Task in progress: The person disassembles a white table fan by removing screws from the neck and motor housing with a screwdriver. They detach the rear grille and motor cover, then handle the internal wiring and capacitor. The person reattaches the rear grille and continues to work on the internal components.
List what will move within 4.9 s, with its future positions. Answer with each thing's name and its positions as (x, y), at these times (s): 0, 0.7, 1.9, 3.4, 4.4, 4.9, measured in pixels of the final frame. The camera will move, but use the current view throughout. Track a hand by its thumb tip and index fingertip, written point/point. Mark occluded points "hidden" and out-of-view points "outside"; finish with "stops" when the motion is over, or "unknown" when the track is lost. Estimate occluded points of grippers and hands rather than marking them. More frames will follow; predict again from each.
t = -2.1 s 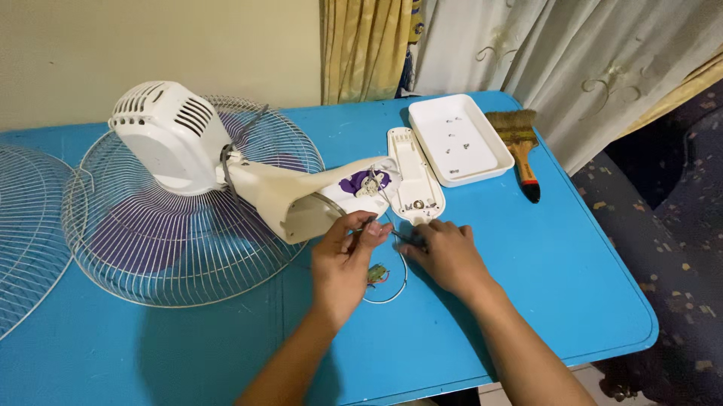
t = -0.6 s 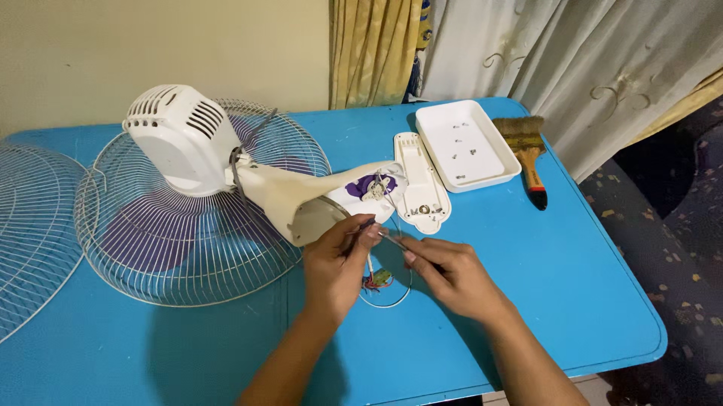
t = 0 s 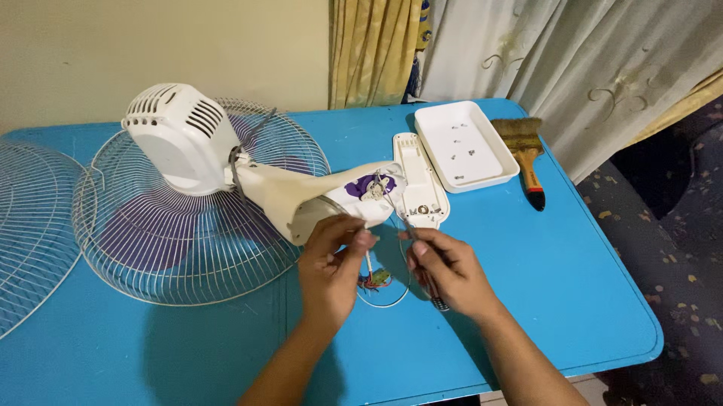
screwdriver with stars-and-stripes handle: (425, 271) (404, 239) (355, 212) (341, 205) stops
white cable with coloured wire bundle: (375, 277) (368, 279) (364, 283) stops
left hand: (364, 234)/(363, 219) (365, 243)/(354, 218) (342, 254)/(324, 230) (337, 250)/(305, 210) (325, 246)/(306, 210) (331, 245)/(306, 207)
right hand: (418, 246)/(401, 238) (374, 233)/(373, 231) (334, 214)/(334, 206) (323, 210)/(323, 203) (321, 207)/(324, 201) (322, 208)/(322, 196)

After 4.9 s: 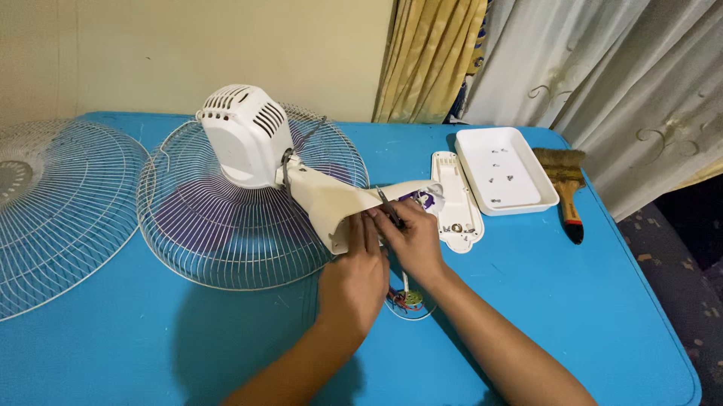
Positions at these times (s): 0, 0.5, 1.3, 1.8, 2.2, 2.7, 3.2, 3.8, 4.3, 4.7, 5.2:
screwdriver with stars-and-stripes handle: (392, 213) (409, 222) (442, 284) (445, 302) (443, 291) (435, 284) (425, 275) (417, 270) (415, 270) stops
left hand: (380, 250)/(362, 211) (386, 249)/(362, 210) (391, 242)/(352, 208) (397, 241)/(352, 205) (399, 239)/(357, 200) (389, 242)/(356, 200) (388, 243)/(357, 201) (393, 252)/(358, 215) (392, 247)/(358, 210) (385, 245)/(358, 209) (378, 245)/(360, 210)
right hand: (376, 214)/(375, 203) (388, 219)/(390, 207) (435, 251)/(406, 249) (429, 270)/(411, 253) (422, 263)/(404, 241) (415, 253)/(404, 259) (404, 247)/(391, 259) (390, 241)/(379, 255) (388, 239)/(375, 248) (386, 238)/(369, 239) (384, 238)/(367, 240)

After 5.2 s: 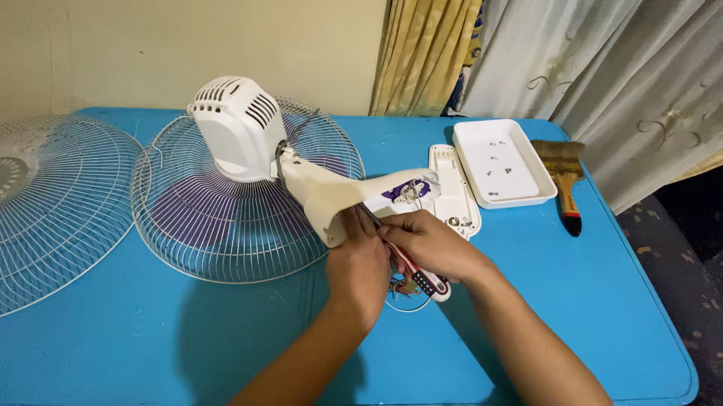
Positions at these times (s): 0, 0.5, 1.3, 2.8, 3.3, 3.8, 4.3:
screwdriver with stars-and-stripes handle: (408, 263) (408, 264) (411, 233) (412, 240) stops
left hand: (376, 239)/(357, 205) (379, 241)/(357, 206) (391, 244)/(350, 195) stops
right hand: (382, 232)/(364, 234) (383, 234)/(367, 236) (391, 227)/(384, 220) (389, 230)/(377, 223) stops

